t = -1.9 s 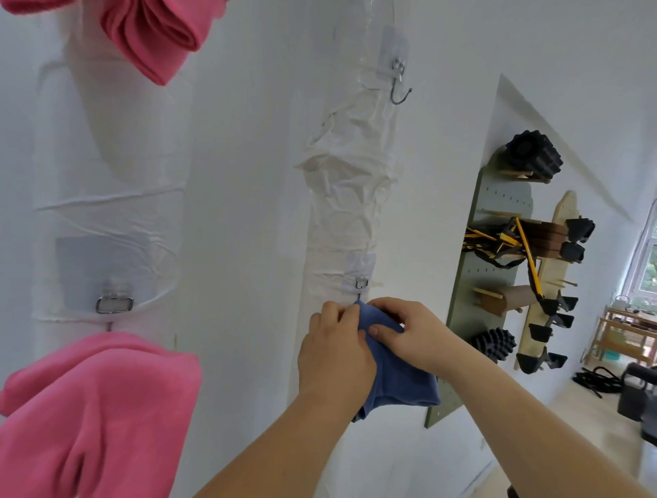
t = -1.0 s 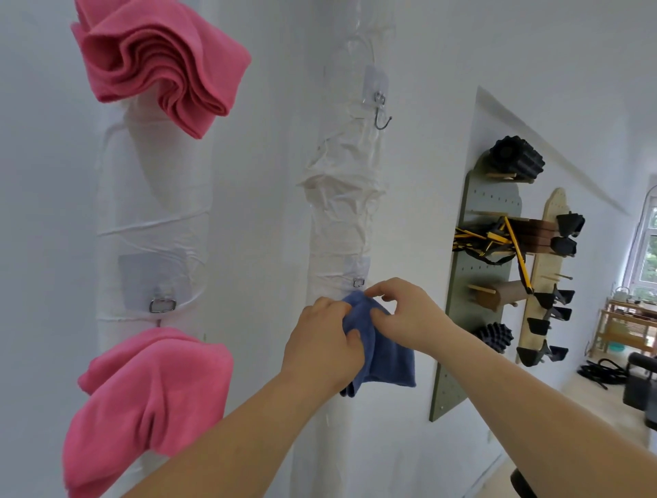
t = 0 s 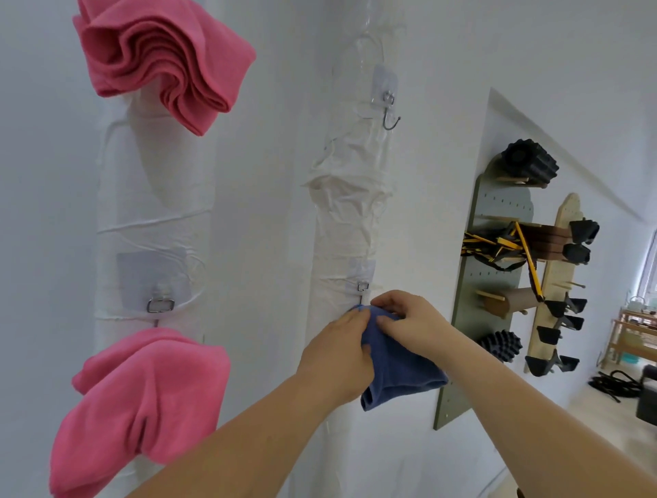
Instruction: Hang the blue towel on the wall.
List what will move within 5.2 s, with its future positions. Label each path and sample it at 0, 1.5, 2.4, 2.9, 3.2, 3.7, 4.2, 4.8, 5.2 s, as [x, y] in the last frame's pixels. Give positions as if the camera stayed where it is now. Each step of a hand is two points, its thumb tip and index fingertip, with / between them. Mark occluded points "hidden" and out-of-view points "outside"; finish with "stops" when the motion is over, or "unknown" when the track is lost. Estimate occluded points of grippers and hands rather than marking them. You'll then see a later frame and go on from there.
blue towel: [395, 363] [378, 338] stops
left hand: [366, 335]/[374, 304] [371, 405]/[377, 397] unknown
right hand: [381, 319]/[370, 307] [403, 366]/[397, 358] unknown

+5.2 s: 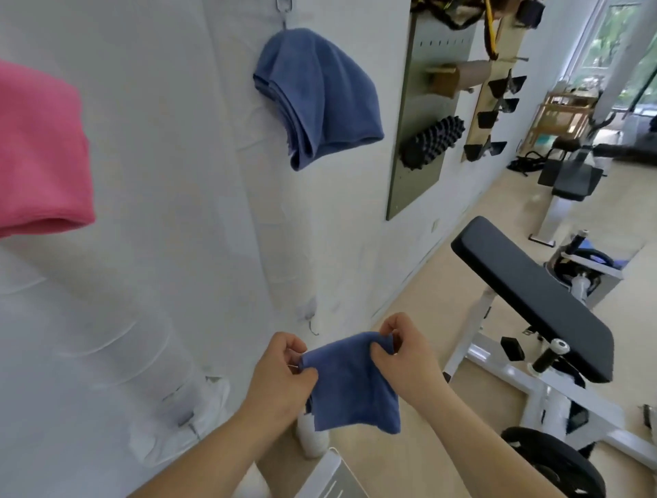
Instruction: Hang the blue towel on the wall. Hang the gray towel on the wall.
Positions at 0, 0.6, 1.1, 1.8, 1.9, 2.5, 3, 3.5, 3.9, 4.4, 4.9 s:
blue towel: [351, 383] [317, 338] [319, 350] [332, 363] [333, 361] [328, 359] [325, 357] [325, 348] stops
left hand: [306, 373]/[303, 358] [288, 340]/[286, 334] [293, 340]/[292, 333] [315, 333]/[315, 329] [316, 334]/[314, 328] [316, 335]/[316, 338] [312, 340]/[313, 330] [317, 366]/[317, 355] outside outside unknown
right hand: [381, 346]/[382, 341] [338, 309]/[329, 309] [321, 334]/[320, 332] [318, 336]/[315, 336] [319, 336]/[317, 334] [328, 336]/[312, 325] [327, 342]/[316, 327] [340, 342]/[335, 337] outside outside unknown

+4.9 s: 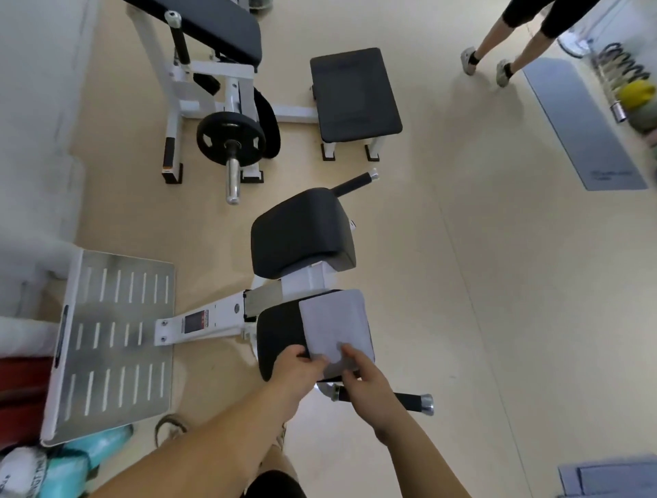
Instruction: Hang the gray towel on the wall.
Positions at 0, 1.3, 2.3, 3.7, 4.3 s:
gray towel: [337, 329] outside outside outside outside
left hand: [325, 358]/[315, 355] outside outside outside outside
right hand: [349, 369]/[341, 345] outside outside outside outside

